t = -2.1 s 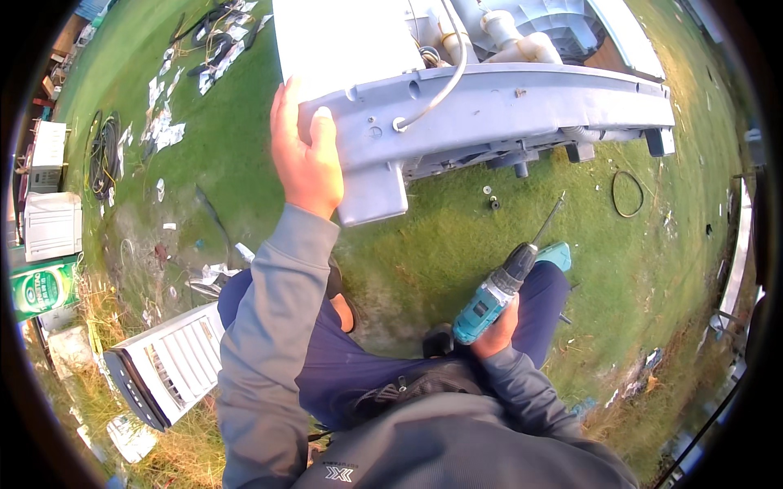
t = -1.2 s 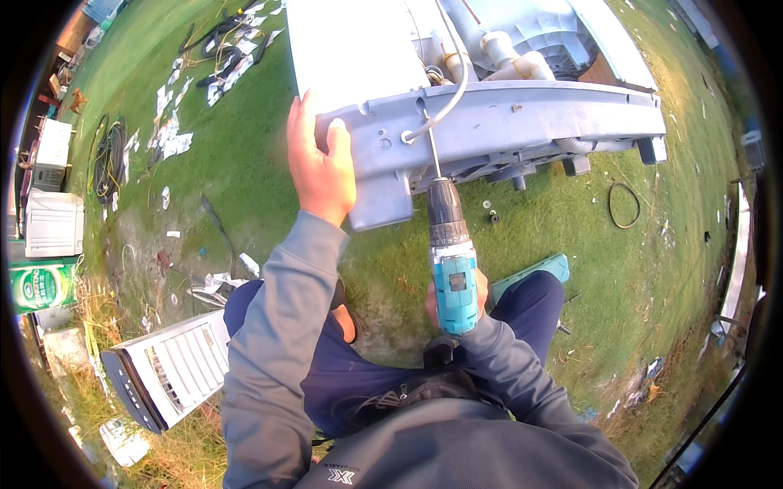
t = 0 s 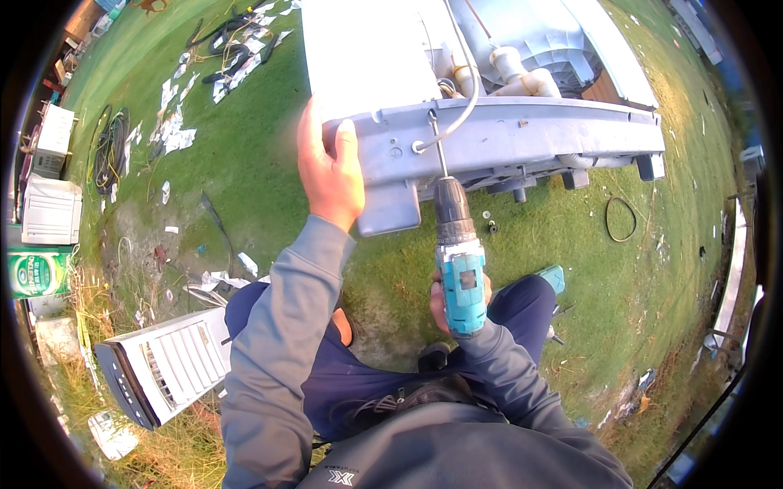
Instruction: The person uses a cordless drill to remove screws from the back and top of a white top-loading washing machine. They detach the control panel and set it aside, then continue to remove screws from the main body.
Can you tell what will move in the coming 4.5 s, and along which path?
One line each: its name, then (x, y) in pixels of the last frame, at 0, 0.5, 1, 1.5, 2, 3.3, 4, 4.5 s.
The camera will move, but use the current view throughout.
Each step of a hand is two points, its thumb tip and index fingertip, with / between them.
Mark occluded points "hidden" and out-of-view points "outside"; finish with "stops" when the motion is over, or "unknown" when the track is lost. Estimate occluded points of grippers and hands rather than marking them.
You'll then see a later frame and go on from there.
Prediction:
left hand: (345, 127)/(322, 99) (353, 126)/(324, 92) (351, 128)/(322, 92) (351, 128)/(322, 93) (371, 126)/(346, 73) (445, 110)/(430, 98) stops
right hand: (438, 285)/(436, 277) (439, 280)/(438, 268) (433, 268)/(434, 260) (437, 271)/(438, 263) (434, 274)/(438, 266) (429, 271)/(434, 265) (430, 275)/(432, 273) (429, 272)/(430, 271)

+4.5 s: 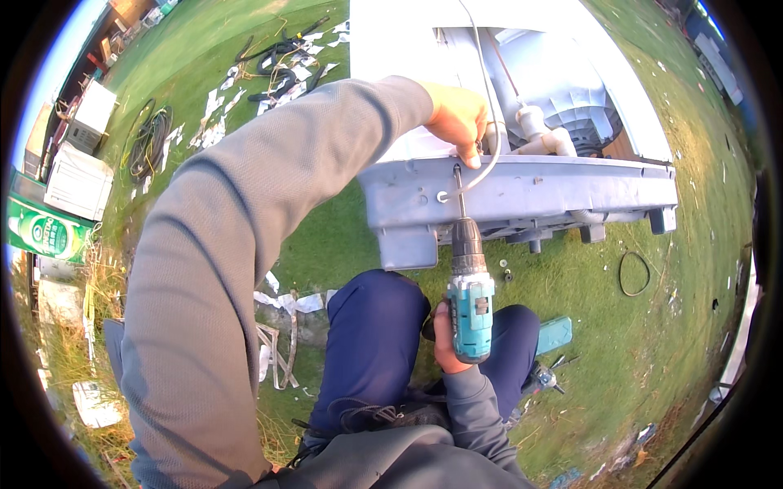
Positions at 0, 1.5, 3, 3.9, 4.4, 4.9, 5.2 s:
teal cordless drill: (470, 300) (465, 298) (426, 325) (415, 325) (403, 315) (422, 315) (412, 316)
left hand: (473, 164)/(462, 154) (468, 172)/(457, 161) (280, 254)/(280, 258) (300, 258)/(299, 258) (355, 229)/(360, 232) (357, 219)/(367, 220) (363, 220)/(372, 223)
right hand: (440, 308)/(441, 308) (447, 306)/(450, 298) (418, 334)/(420, 337) (406, 335)/(407, 334) (389, 334)/(389, 328) (402, 327)/(400, 322) (388, 330)/(388, 322)

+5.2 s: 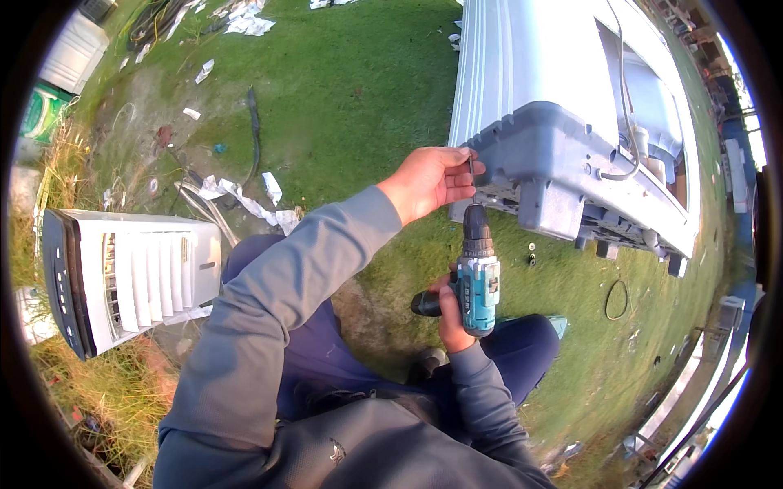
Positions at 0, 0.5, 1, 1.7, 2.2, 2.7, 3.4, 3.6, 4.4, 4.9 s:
teal cordless drill: (477, 279) (473, 263) (476, 259) (474, 256) (471, 250) (467, 246) (467, 327) (494, 327) (593, 376) (559, 347)
white washing machine with grey base: (575, 128) (575, 128) (575, 128) (575, 128) (575, 128) (575, 128) (575, 128) (575, 128) (565, 124) (555, 119)
left hand: (464, 151)/(474, 158) (494, 143)/(495, 143) (494, 146)/(497, 140) (483, 147)/(490, 141) (469, 156)/(483, 143) (468, 156)/(483, 144) (465, 157)/(469, 179) (536, 200)/(536, 228) (444, 48)/(436, 81) (405, 20)/(367, 35)
right hand: (443, 289)/(446, 279) (439, 270)/(443, 261) (441, 268)/(451, 252) (442, 262)/(449, 251) (438, 258)/(445, 248) (436, 256)/(445, 246) (432, 335)/(434, 327) (447, 328)/(450, 327) (553, 375)/(546, 359) (532, 350)/(546, 354)

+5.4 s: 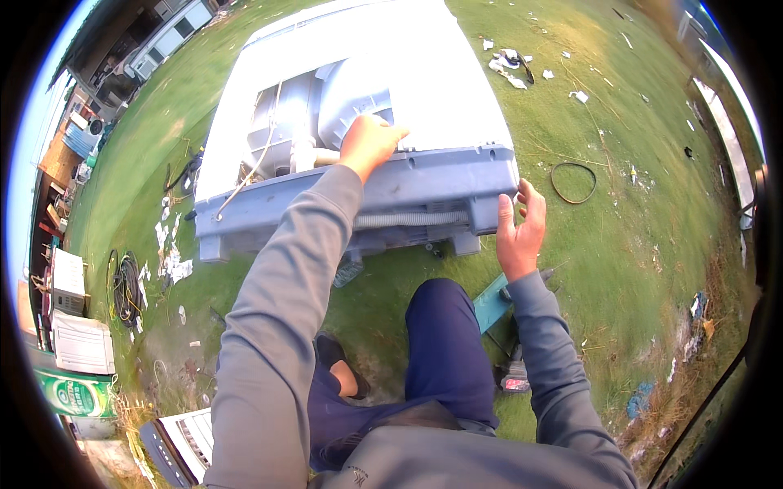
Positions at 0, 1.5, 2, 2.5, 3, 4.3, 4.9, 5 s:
white washing machine with grey base: (361, 128) (365, 144) (361, 141) (357, 140) (366, 149) (362, 151) (361, 135) (364, 130)
left hand: (407, 132)/(388, 143) (413, 139)/(397, 154) (412, 134)/(391, 149) (408, 139)/(390, 155) (410, 146)/(399, 158) (408, 148)/(394, 163) (399, 141)/(391, 147) (397, 140)/(392, 141)
right hand: (503, 198)/(522, 183) (471, 216)/(519, 183) (469, 214)/(516, 180) (603, 142)/(598, 165) (546, 67)/(553, 93) (535, 186)/(542, 175) (532, 194)/(528, 178) (534, 194)/(530, 179)

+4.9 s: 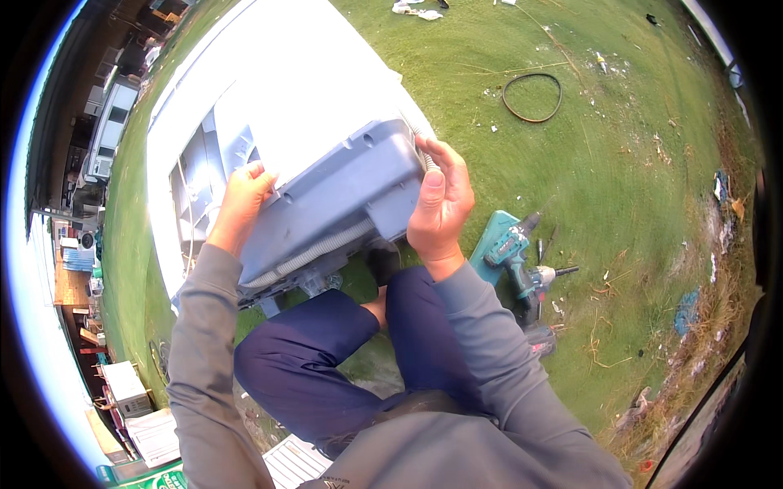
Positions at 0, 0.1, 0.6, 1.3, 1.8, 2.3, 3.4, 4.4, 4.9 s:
teal cordless drill: (511, 248) (511, 248) (511, 248) (541, 248) (510, 281) (472, 248) (474, 290) (473, 322) (452, 279)
white washing machine with grey base: (281, 153) (286, 146) (272, 176) stops
left hand: (279, 168)/(277, 177) (277, 168)/(278, 167) (284, 190)/(273, 166) (296, 178)/(284, 164) (172, 307)/(168, 300) (304, 381)/(303, 380) (196, 368)/(195, 361) (349, 205)/(366, 205) (390, 181)/(405, 181)
right hand: (433, 170)/(431, 143) (436, 170)/(433, 143) (477, 202)/(487, 185) (527, 278)/(542, 255) (513, 301)/(516, 299) (478, 259)/(477, 253) (472, 312)/(479, 303) (442, 357)/(435, 326) (418, 306)/(412, 279)

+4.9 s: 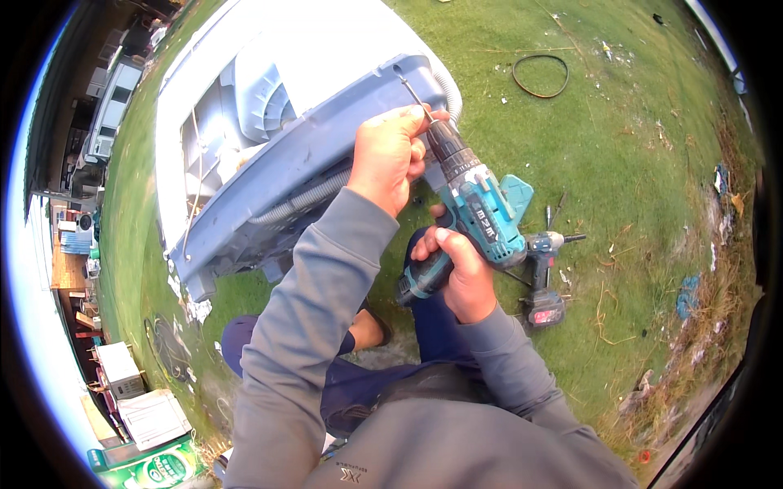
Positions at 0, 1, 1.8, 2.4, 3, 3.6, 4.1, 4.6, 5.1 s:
teal cordless drill: (475, 210) (465, 179) (451, 179) (458, 174) (458, 172) (525, 338) (534, 309) (545, 285) (555, 260)
left hand: (418, 109)/(431, 112) (412, 100)/(416, 94) (310, 76)/(308, 80) (311, 80)/(309, 84) (311, 80)/(307, 86) (302, 92)/(291, 110) (300, 99)/(298, 108) (310, 101)/(310, 105) (309, 258)/(309, 247)
right hand: (442, 235)/(434, 213) (431, 194)/(419, 179) (420, 193)/(413, 187) (428, 188)/(423, 184) (420, 190)/(416, 180) (524, 349)/(528, 332) (531, 330)/(540, 313) unknown

